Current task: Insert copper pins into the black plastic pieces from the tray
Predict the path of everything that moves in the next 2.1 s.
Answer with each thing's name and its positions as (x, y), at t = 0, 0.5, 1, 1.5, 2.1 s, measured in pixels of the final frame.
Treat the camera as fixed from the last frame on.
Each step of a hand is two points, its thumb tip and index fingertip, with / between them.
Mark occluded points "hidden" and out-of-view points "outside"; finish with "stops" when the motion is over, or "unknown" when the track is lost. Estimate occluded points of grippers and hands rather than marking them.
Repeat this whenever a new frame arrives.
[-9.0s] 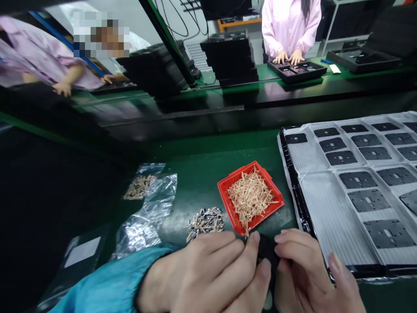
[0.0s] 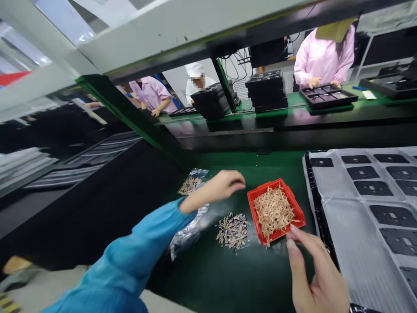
small copper pin: hidden (240, 244) (245, 250) (252, 248) (256, 255)
left hand: (247, 186)/(246, 181) (238, 243)/(240, 250) (238, 244)/(245, 251) (254, 237)/(258, 236) (250, 242)/(252, 251)
right hand: (291, 244)/(288, 232) (288, 248)/(281, 238) (255, 266)/(247, 262) (259, 260)/(249, 260) (262, 266)/(251, 274)

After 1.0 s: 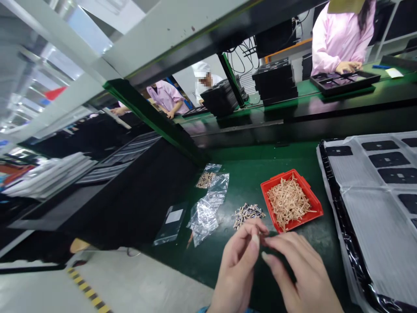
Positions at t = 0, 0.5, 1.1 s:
small copper pin: (262, 237) (268, 235) (273, 241)
left hand: (255, 231)/(262, 238) (270, 224)/(273, 224) (266, 229)/(269, 238)
right hand: (272, 252)/(264, 248) (276, 247)/(266, 246) (279, 252)/(269, 258)

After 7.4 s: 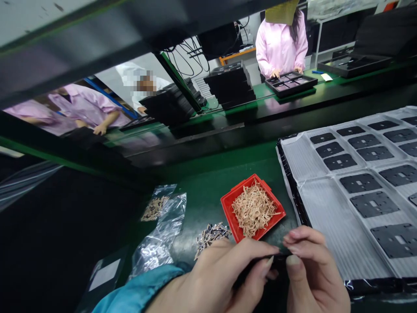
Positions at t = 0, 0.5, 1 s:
left hand: (264, 260)/(281, 255) (257, 259)/(275, 247) (260, 265)/(285, 263)
right hand: (286, 252)/(287, 254) (273, 261)/(295, 222) (288, 256)/(292, 259)

